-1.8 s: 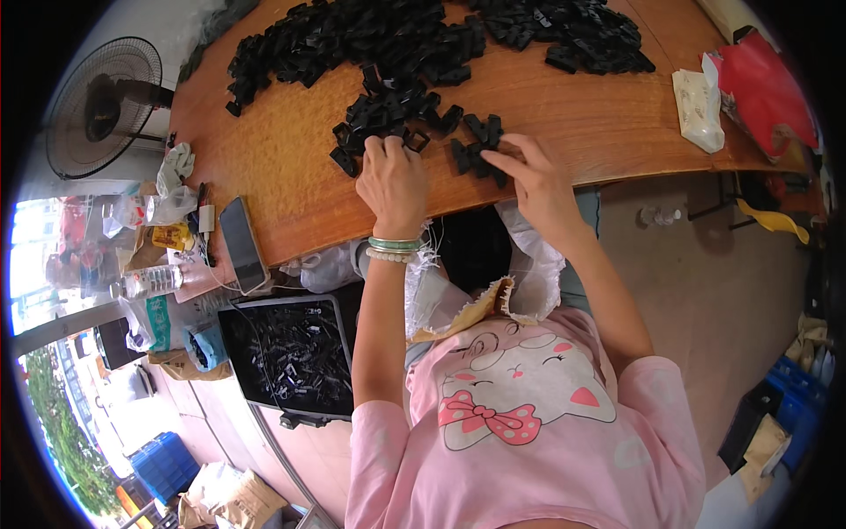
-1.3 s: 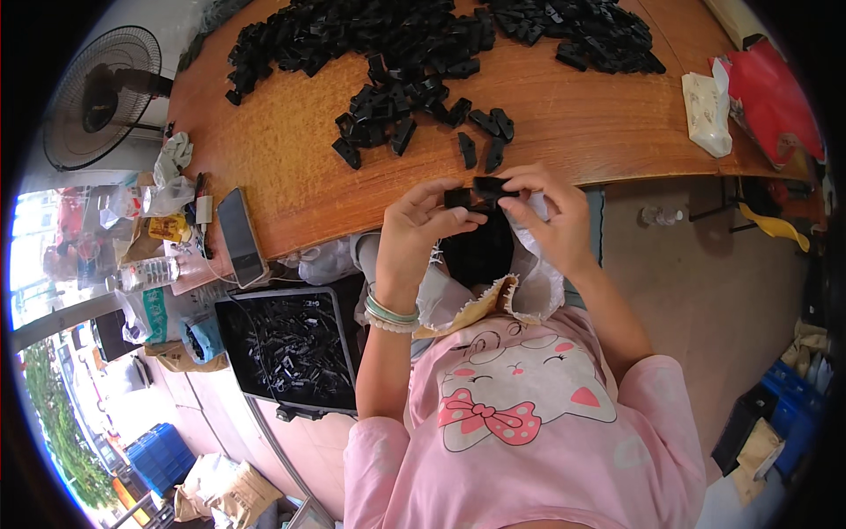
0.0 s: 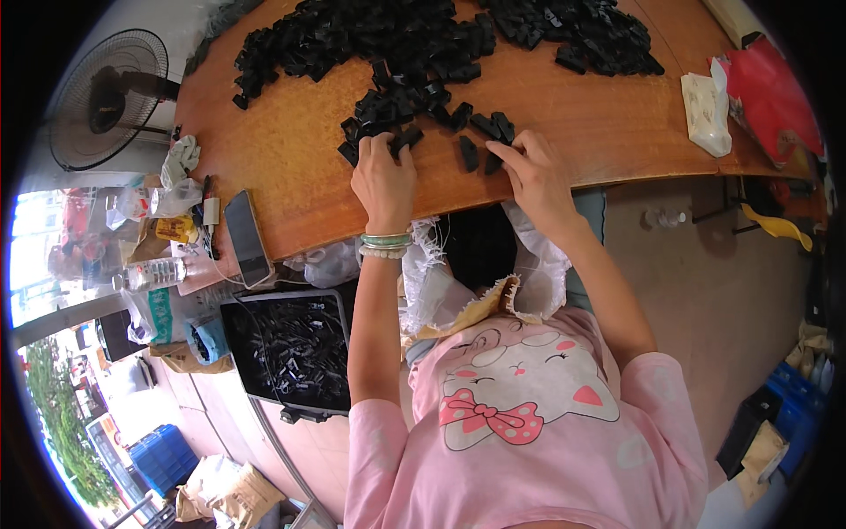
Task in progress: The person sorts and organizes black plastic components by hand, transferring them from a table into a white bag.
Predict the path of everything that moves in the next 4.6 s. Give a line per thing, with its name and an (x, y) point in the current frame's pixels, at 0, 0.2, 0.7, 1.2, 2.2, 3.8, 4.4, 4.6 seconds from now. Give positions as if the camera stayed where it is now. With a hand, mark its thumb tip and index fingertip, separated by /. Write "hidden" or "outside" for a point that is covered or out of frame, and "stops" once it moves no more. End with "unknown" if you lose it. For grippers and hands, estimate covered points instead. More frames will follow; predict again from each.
black plastic frame: (406, 140) (418, 164) (460, 190) (464, 195) hidden hidden hidden hidden
black plastic shell: (493, 161) (501, 167) (473, 179) (474, 184) hidden hidden hidden hidden
black plastic shell: (468, 153) (468, 153) (468, 153) (468, 153) (497, 172) (479, 187) (461, 209) (460, 212)
black plastic frame: (349, 155) (349, 155) (349, 155) (349, 155) (349, 155) (400, 189) (447, 218) (447, 219)
left hand: (401, 150)/(388, 140) (407, 168)/(403, 158) (463, 201)/(464, 173) (476, 205)/(471, 172) (443, 118)/(430, 101) (413, 198)/(401, 191) (463, 228)/(453, 203) (466, 226)/(460, 200)
right hand: (510, 170)/(499, 154) (508, 179)/(508, 163) (492, 195)/(491, 180) (487, 198)/(481, 173) (496, 179)/(494, 160) (503, 185)/(480, 167) (480, 218)/(468, 195) (478, 217)/(464, 195)

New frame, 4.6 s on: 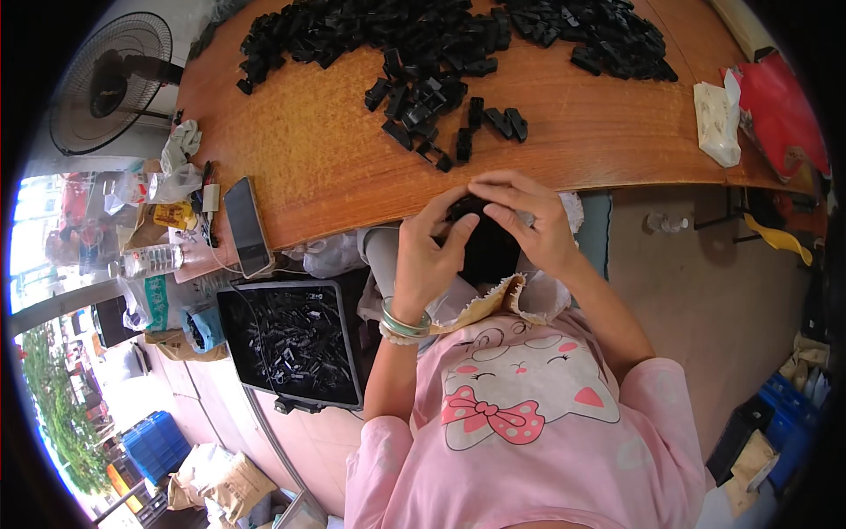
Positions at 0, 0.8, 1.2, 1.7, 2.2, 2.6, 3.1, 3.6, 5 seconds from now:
black plastic frame: (434, 156) (426, 156) (459, 163) (460, 186) hidden hidden hidden hidden hidden
black plastic shell: (464, 144) (463, 168) (487, 162) (476, 179) hidden hidden hidden hidden hidden
black plastic frame: (398, 135) (398, 135) (398, 135) (398, 135) (398, 135) (370, 133) (439, 177) (450, 182) hidden
black plastic shell: (476, 112) (476, 112) (476, 112) (476, 112) (476, 112) (469, 115) (448, 160) (463, 169) hidden
black plastic shell: (517, 124) (517, 124) (517, 124) (517, 124) (517, 124) (517, 124) (517, 124) (517, 124) (479, 176)
left hand: (473, 223)/(467, 195) (434, 154)/(412, 162) (469, 176)/(453, 158) (482, 193)/(478, 176) (412, 168)/(414, 172) (394, 134)/(387, 143) (461, 184)/(453, 176) (466, 191)/(460, 168) (485, 192)/(480, 190)
right hand: (486, 214)/(473, 191) (483, 170)/(477, 156) (507, 171)/(507, 152) (499, 188)/(493, 174) (475, 152)/(459, 127) (482, 126)/(470, 107) (470, 171)/(459, 150) (477, 182)/(467, 154) (495, 191)/(493, 169)

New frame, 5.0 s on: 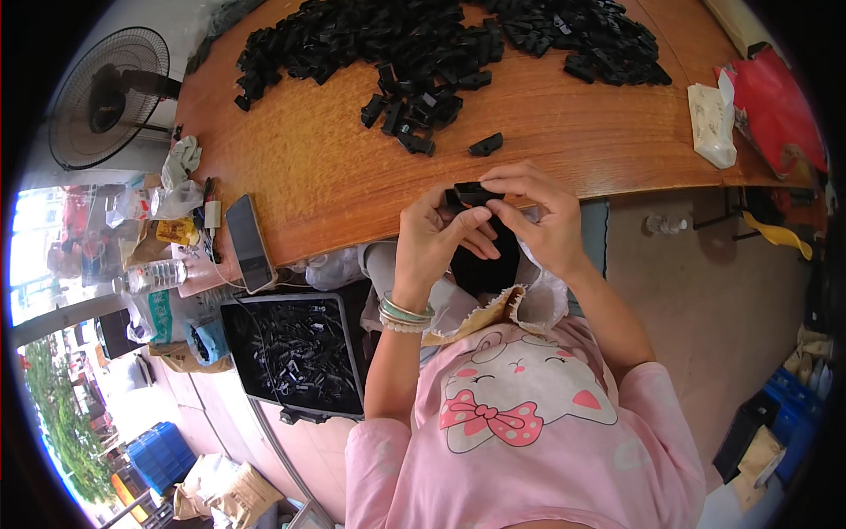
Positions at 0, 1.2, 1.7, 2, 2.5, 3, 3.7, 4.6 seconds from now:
black plastic shell: (486, 145) (482, 147) (480, 149) (453, 169) (444, 184) (463, 190) hidden hidden
black plastic frame: (418, 144) (416, 145) (424, 169) (438, 184) (434, 197) (452, 202) hidden hidden
black plastic frame: hidden hidden (417, 136) (417, 136) (417, 136) (417, 136) (426, 145) (429, 151)
left hand: (482, 208)/(477, 204) (411, 152)/(410, 143) (428, 180)/(416, 171) (449, 198)/(436, 189) (458, 202)/(452, 192) (470, 209)/(459, 181) (428, 156)/(414, 139) (421, 149)/(425, 147)
right hand: (492, 206)/(490, 185) (501, 145)/(495, 128) (492, 161)/(496, 152) (473, 175)/(470, 156) (471, 192)/(468, 178) (475, 198)/(467, 172) (468, 124)/(457, 106) (463, 145)/(453, 125)

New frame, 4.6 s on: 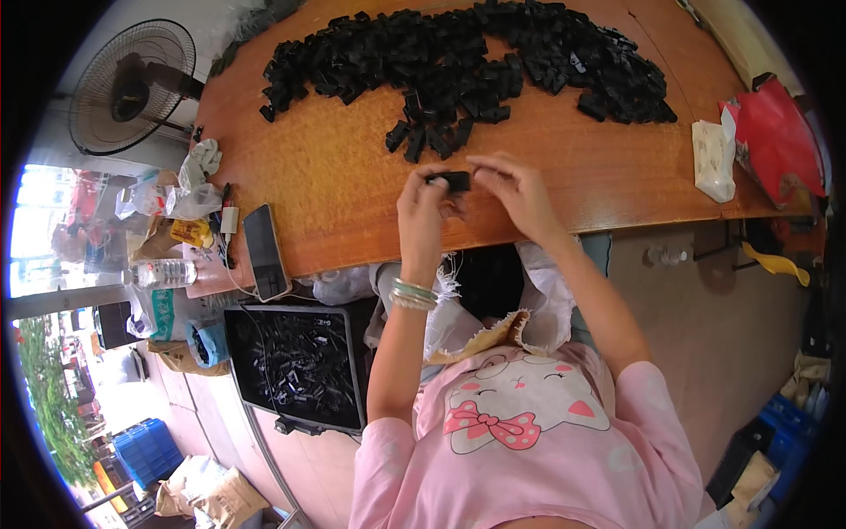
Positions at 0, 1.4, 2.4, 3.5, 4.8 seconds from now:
black plastic frame: (449, 181) (472, 239) (482, 247) hidden hidden
black plastic shell: hidden (513, 215) (493, 237) hidden hidden
black plastic assembly: hidden hidden hidden (483, 214) (494, 231)
left hand: (442, 179)/(445, 177) (481, 247)/(464, 232) (491, 248)/(483, 229) (482, 228)/(465, 205) (490, 245)/(479, 220)
right hand: (481, 177)/(472, 157) (518, 227)/(521, 214) (498, 248)/(496, 227) (502, 216)/(497, 197) (501, 239)/(502, 207)

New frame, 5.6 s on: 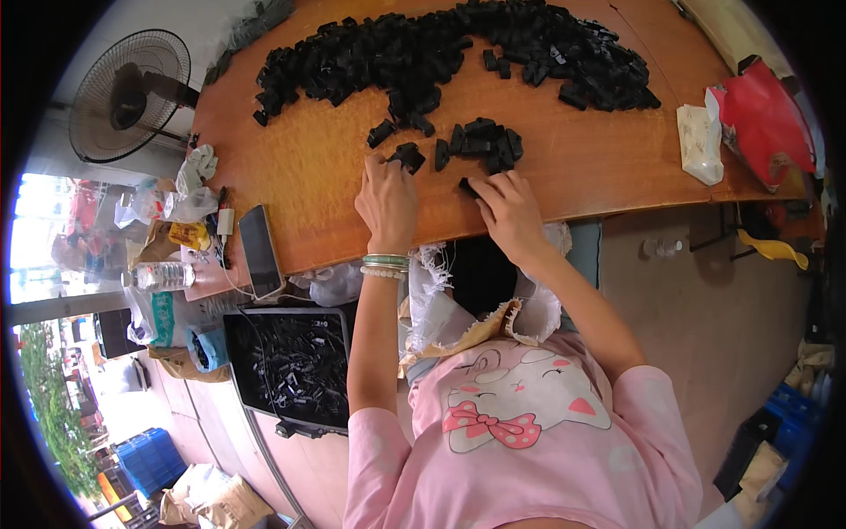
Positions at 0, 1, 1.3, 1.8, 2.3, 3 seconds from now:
black plastic shell: (471, 188) (464, 212) (462, 207) hidden hidden hidden
black plastic frame: (398, 156) (449, 215) (445, 212) hidden hidden hidden
black plastic frame: (412, 160) (400, 155) (400, 155) (401, 155) (429, 199) (477, 248)
left hand: (405, 174)/(395, 155) (465, 223)/(463, 203) (456, 221)/(450, 193) (404, 152)/(390, 152) (432, 204)/(431, 189) (483, 248)/(488, 236)
right hand: (482, 202)/(473, 184) (481, 220)/(473, 203) (467, 213)/(461, 192) (470, 151)/(464, 145) (480, 152)/(472, 140) (527, 207)/(517, 190)

